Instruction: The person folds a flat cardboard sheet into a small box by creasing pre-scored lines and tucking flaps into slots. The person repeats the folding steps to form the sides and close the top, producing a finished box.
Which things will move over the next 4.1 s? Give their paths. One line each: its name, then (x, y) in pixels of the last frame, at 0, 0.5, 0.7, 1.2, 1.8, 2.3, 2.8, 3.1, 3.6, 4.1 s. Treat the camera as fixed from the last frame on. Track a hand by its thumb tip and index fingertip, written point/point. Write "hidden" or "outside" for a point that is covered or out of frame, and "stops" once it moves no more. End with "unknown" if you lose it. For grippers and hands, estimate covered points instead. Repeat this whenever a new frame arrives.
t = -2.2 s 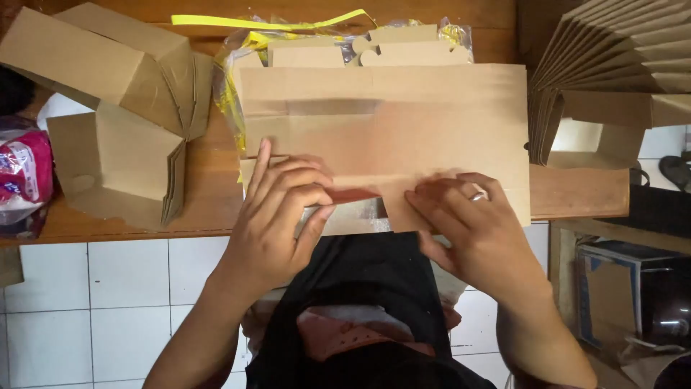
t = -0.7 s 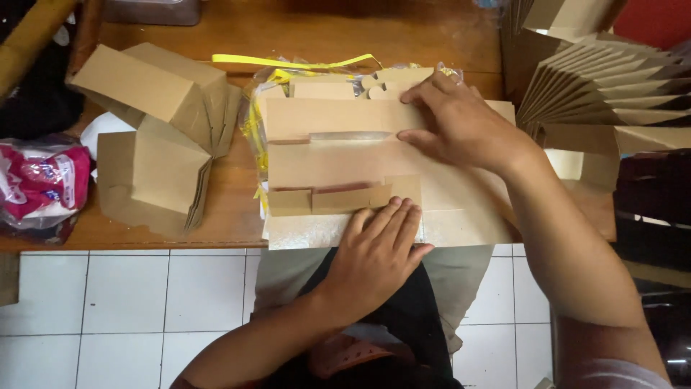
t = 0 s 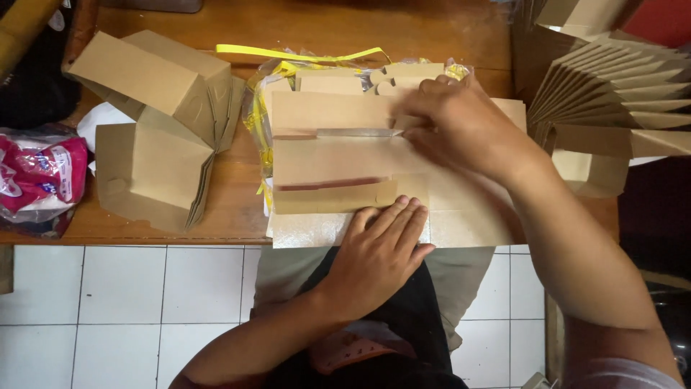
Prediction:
brown cardboard box blank: (394, 160) (398, 159) (397, 159) (399, 159) (403, 161) (402, 162) (402, 164) (394, 167) (382, 186) (391, 168)
left hand: (434, 243)/(424, 211) (434, 241)/(424, 211) (432, 238)/(420, 215) (433, 241)/(423, 214) (434, 237)/(423, 219) (436, 239)/(424, 216) (447, 265)/(431, 207) (448, 255)/(434, 226) (401, 242)/(403, 248) (438, 215)/(431, 199)
right hand: (421, 126)/(399, 127) (416, 166)/(417, 129) (408, 175)/(397, 142) (413, 184)/(404, 147) (468, 151)/(479, 100) (469, 151)/(488, 128) (433, 191)/(447, 145) (434, 199)/(434, 148) (472, 275)/(462, 204) (479, 235)/(488, 213)

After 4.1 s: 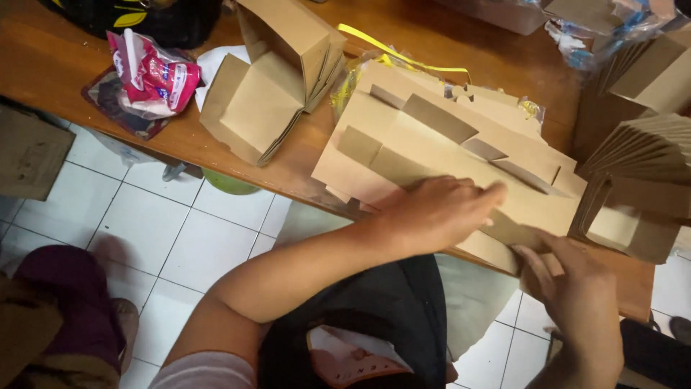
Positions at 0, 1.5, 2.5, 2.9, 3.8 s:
brown cardboard box blank: (453, 171) (452, 158) (445, 162) (440, 168) (425, 180)
left hand: (487, 223)/(488, 203) (518, 278)/(514, 222) (507, 261)/(518, 216) (500, 260)/(516, 213) (482, 266)/(497, 222)
right hand: (520, 255)/(534, 237) (518, 273)/(529, 239) (551, 238)/(554, 210) (542, 232)/(562, 218) (541, 231)/(561, 210)

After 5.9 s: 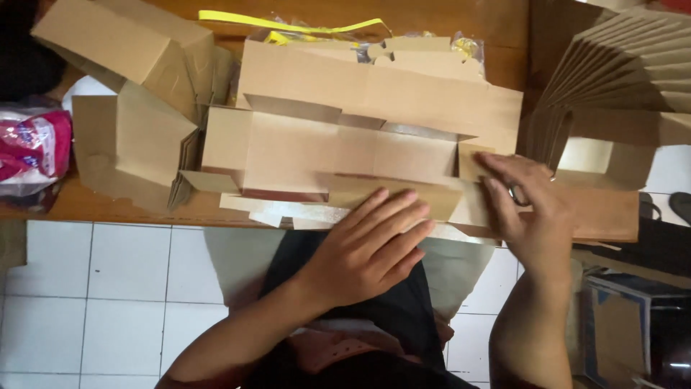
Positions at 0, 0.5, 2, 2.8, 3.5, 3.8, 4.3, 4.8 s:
brown cardboard box blank: (345, 160) (332, 155) (350, 153) (340, 157) (340, 162) (346, 162) (379, 167) (350, 152)
left hand: (423, 252)/(431, 223) (314, 219)/(320, 195) (324, 176)/(336, 158) (319, 183)/(334, 163) (335, 187)/(340, 168) (338, 213)/(359, 192) (370, 299)/(389, 284) (327, 247)/(332, 211)
right hand: (487, 180)/(486, 160) (461, 167)/(462, 147) (462, 144)/(471, 104) (464, 197)/(493, 152) (415, 217)/(421, 170) (459, 166)/(454, 154) (508, 186)/(509, 175) (408, 246)/(407, 200)

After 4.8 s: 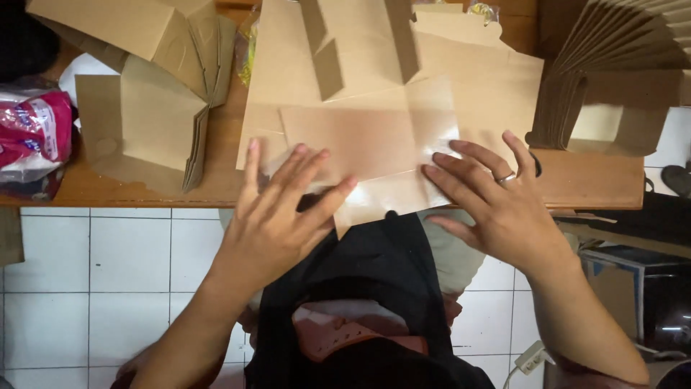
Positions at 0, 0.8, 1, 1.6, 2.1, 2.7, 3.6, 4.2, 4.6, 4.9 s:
brown cardboard box blank: (367, 119) (376, 110) (373, 105) (374, 103) (374, 100) (378, 110) (379, 134) (385, 138) (401, 104) (400, 103)
left hand: (345, 217)/(353, 178) (348, 166)/(322, 153) (349, 156)/(317, 112) (373, 198)/(373, 158) (320, 207)/(337, 180) (292, 208)/(311, 193) (308, 170)/(327, 169) (289, 191)/(346, 168) (349, 165)/(331, 137) (346, 165)/(296, 135)
right hand: (425, 214)/(425, 166) (416, 169)/(428, 134) (408, 160)/(415, 129) (380, 207)/(379, 157) (433, 193)/(442, 146) (437, 197)/(426, 184) (489, 187)/(435, 137) (446, 176)/(420, 165) (426, 160)/(441, 147) (436, 171)/(455, 150)

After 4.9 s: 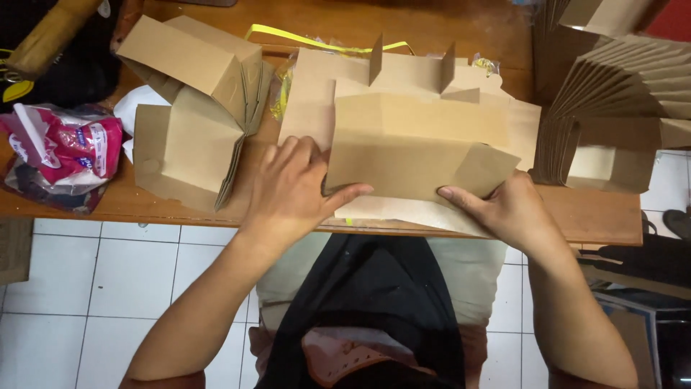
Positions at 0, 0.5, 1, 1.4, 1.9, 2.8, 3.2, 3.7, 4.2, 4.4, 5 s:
brown cardboard box blank: (416, 138) (405, 135) (399, 134) (398, 137) (410, 136) (399, 177) (398, 172) (403, 199) (402, 199) (410, 199) (411, 194)
left hand: (367, 191)/(322, 163) (391, 204)/(406, 179) (404, 235)/(386, 181) (335, 214)/(315, 170) (325, 192)/(307, 159) (340, 197)/(355, 165) (334, 210)/(358, 179) (358, 240)/(358, 190) (339, 190)/(331, 145) (370, 193)/(354, 146) (359, 129)/(344, 70)
right hand: (447, 200)/(464, 182) (409, 191)/(450, 135) (419, 192)/(489, 121) (446, 190)/(486, 146) (476, 188)/(513, 140) (524, 172)/(496, 139) (474, 174)/(462, 153) (470, 187)/(461, 166) (492, 175)/(460, 166) (471, 162)/(488, 122) (459, 139)/(493, 73)

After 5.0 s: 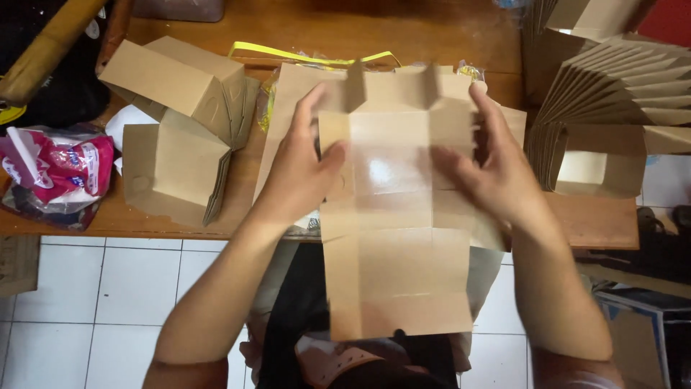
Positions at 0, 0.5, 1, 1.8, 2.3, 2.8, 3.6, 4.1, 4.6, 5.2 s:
brown cardboard box blank: (395, 207) (396, 203) (402, 220) (405, 235) (399, 232) (398, 198) (419, 226) (418, 226) (426, 217) (430, 147)
left hand: (341, 145)/(325, 87) (361, 108)/(348, 50) (333, 136)/(368, 132) (404, 198)/(378, 140) (358, 164)/(331, 119) (348, 163)/(341, 130) (338, 192)/(375, 187) (331, 194)/(370, 178) (327, 189)/(357, 161) (385, 129)/(370, 108)
right hand: (441, 152)/(474, 85) (428, 105)/(440, 54) (430, 125)/(438, 131) (414, 168)/(401, 136) (443, 151)/(438, 131) (459, 105)/(508, 41) (513, 203)/(433, 156) (510, 209)/(431, 155) (483, 165)/(468, 156) (489, 108)/(516, 106)

